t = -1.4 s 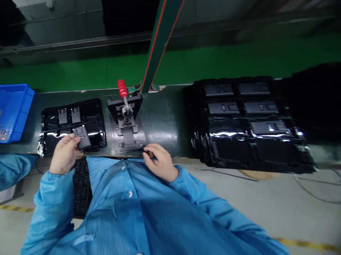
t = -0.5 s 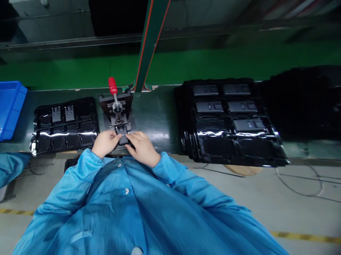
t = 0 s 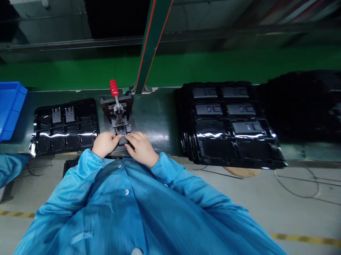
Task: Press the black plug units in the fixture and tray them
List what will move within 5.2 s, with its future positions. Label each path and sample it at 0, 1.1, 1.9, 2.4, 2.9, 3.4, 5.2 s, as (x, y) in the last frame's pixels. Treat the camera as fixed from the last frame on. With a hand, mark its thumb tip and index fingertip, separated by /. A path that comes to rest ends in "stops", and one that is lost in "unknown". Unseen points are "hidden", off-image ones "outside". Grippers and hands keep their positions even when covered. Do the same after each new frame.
red-handled press lever: (114, 88) (113, 91) (115, 103) (116, 114) (119, 111) hidden hidden
left hand: (121, 135)/(115, 144) (94, 171)/(95, 176) (102, 153)/(100, 150) (38, 98)/(61, 99) (91, 100)/(98, 90) (121, 119)/(125, 97) unknown
right hand: (126, 145)/(124, 137) (107, 84)/(110, 83) (109, 148)/(113, 148) (107, 98)/(102, 109) (108, 92)/(111, 112) (115, 98)/(118, 112) (108, 140)/(108, 137)

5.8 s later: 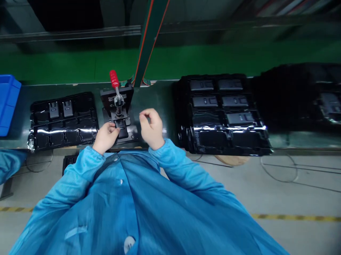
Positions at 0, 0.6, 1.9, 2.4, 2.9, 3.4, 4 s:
black plug unit: (121, 129) (117, 138) (178, 153) (279, 139) (250, 134) (253, 134) (249, 138)
left hand: (120, 129)/(115, 126) (116, 135)/(112, 130) (186, 149)/(175, 136) (182, 154)/(172, 145) (176, 158)/(165, 152) (173, 161)/(163, 155) (145, 157)/(143, 154)
right hand: (142, 115)/(141, 117) (130, 140)/(130, 138) (201, 151)/(191, 143) (299, 139)/(310, 144) (272, 136)/(273, 138) (275, 138)/(277, 139) (187, 154)/(185, 156)

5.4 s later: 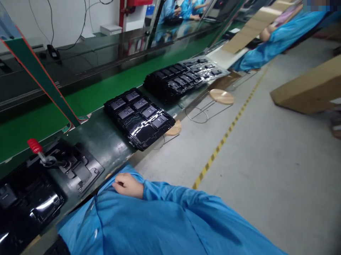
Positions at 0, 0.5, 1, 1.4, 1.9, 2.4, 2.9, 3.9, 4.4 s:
black plug unit: hidden hidden outside (41, 201) (78, 181) (82, 175) (82, 175) (82, 174) (78, 175)
right hand: (113, 185)/(119, 187) (105, 195)/(113, 193) (105, 192)/(112, 194) (98, 193)/(102, 194) (89, 192)/(83, 184) (91, 184)/(85, 175) (91, 182)/(83, 175) (89, 179)/(83, 173) (42, 149)/(41, 140)

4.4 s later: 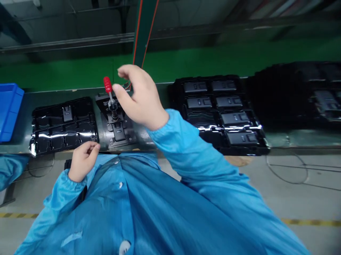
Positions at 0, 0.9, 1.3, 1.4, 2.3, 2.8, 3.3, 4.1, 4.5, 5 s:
black plug unit: (119, 131) hidden hidden hidden (119, 131) (119, 131) (116, 133) (121, 148) (152, 151) (193, 148)
left hand: (99, 146)/(99, 148) (138, 130)/(132, 129) unknown

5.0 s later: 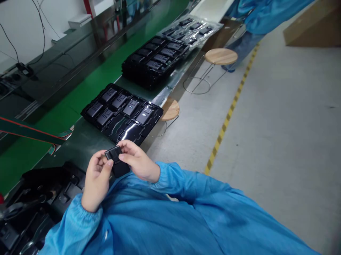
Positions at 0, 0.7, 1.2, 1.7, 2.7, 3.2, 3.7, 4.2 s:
black plug unit: (117, 161) (109, 133) (116, 124) (119, 125) stops
left hand: (111, 159)/(105, 152) (107, 130)/(106, 127) (114, 121)/(114, 119) (116, 123)/(115, 120) (108, 176)/(118, 173) unknown
right hand: (117, 157)/(117, 149) (109, 168)/(107, 168) (106, 173)/(108, 172) (106, 174)/(108, 172) (106, 175)/(110, 172) (107, 170)/(110, 170) stops

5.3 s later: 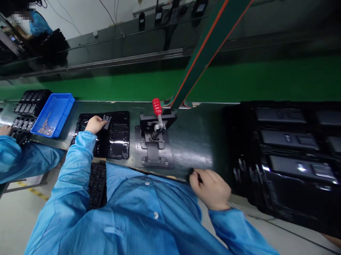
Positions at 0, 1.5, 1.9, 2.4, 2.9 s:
black plug unit: (106, 122) (155, 153) stops
left hand: (107, 123)/(102, 123) (154, 151)/(146, 155) (153, 151)/(145, 156) (151, 151)/(144, 157) (153, 159)/(147, 155)

